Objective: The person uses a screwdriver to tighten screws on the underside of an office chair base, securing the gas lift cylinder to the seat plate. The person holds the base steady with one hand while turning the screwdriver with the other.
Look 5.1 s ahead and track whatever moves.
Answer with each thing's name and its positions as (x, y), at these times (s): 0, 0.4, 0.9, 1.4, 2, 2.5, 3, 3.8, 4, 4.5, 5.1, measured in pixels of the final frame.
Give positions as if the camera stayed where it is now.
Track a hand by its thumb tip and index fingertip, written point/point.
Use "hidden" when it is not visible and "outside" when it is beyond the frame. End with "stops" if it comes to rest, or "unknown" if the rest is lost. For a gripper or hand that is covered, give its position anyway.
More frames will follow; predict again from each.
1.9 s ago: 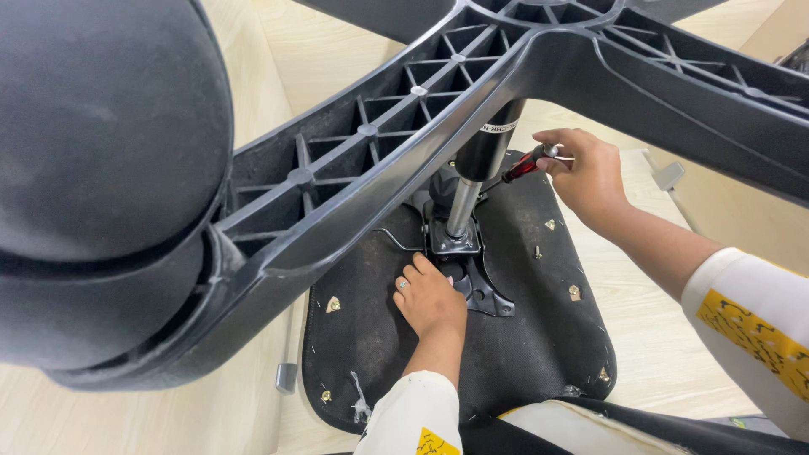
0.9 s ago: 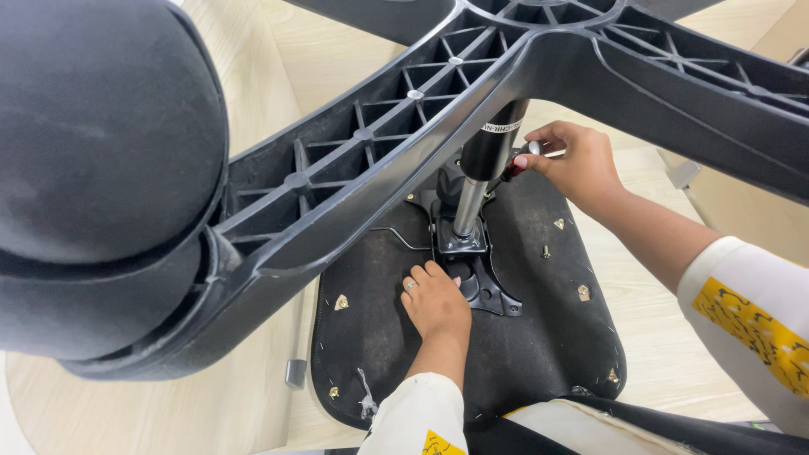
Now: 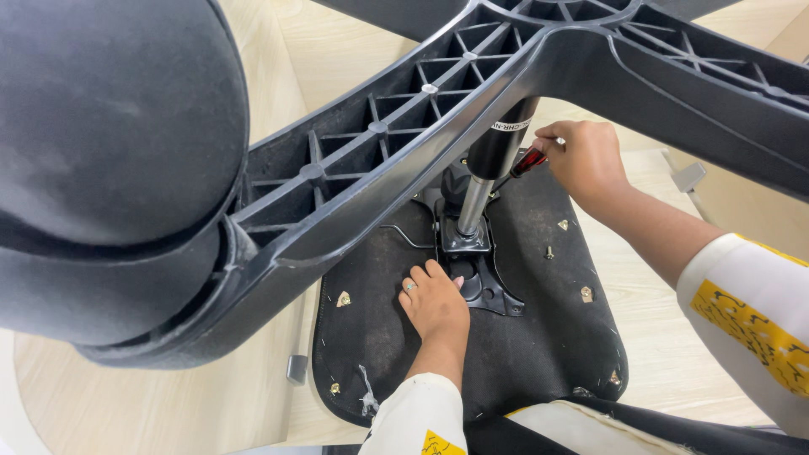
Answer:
right hand: (537, 143)/(540, 133) (542, 153)/(552, 134) (534, 157)/(537, 135) (532, 160)/(530, 135) (544, 158)/(541, 139) (538, 164)/(539, 137) (545, 153)/(547, 135) (531, 166)/(539, 147) (530, 170)/(540, 147) (535, 151)/(542, 142) (550, 165)/(548, 145)

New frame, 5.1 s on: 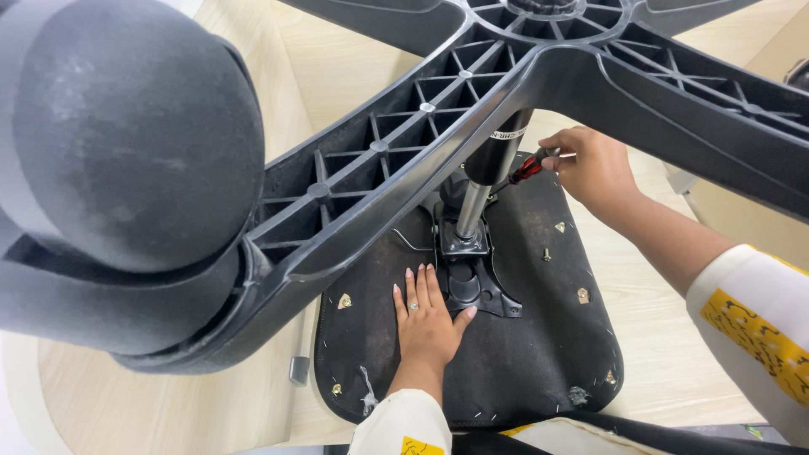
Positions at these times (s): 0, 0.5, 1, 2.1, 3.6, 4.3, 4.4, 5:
red and black screwdriver: (525, 171) (525, 176) (523, 181) (526, 171) (533, 165) (528, 166) (527, 167) (582, 236)
right hand: (545, 167)/(542, 147) (531, 176)/(541, 158) (532, 181)/(553, 162) (533, 157)/(541, 143) (547, 157)/(547, 144) (539, 160)/(536, 148) (541, 164)/(536, 153) (630, 205)/(622, 195)

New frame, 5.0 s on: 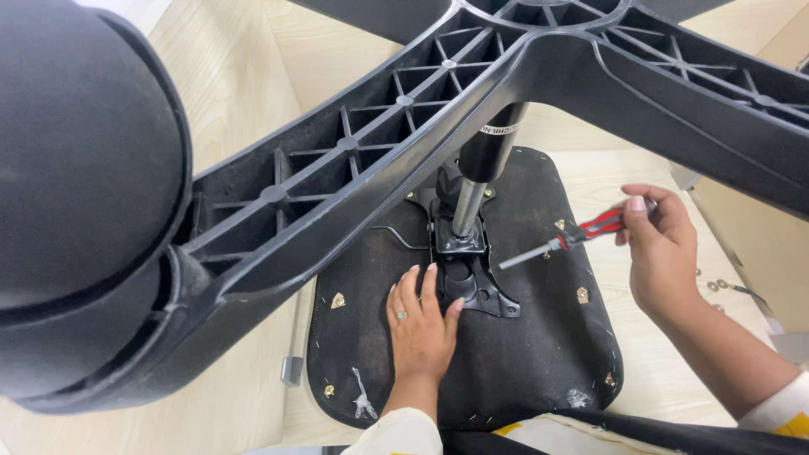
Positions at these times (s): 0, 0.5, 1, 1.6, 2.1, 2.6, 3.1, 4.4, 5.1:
red and black screwdriver: (582, 233) (479, 279) (481, 299) (486, 308) (486, 302) (488, 305) stops
left hand: (463, 301)/(431, 265) (452, 300)/(442, 310) (442, 310)/(435, 312) (445, 316)/(438, 314) (446, 311)/(438, 311) (447, 314)/(439, 313) stops
right hand: (632, 200)/(624, 190) (510, 236)/(510, 240) (499, 231)/(503, 191) (507, 241)/(504, 194) (502, 238)/(498, 187) (504, 192)/(509, 189) (505, 186)/(508, 185) (501, 186)/(502, 180) (506, 191)/(506, 185)

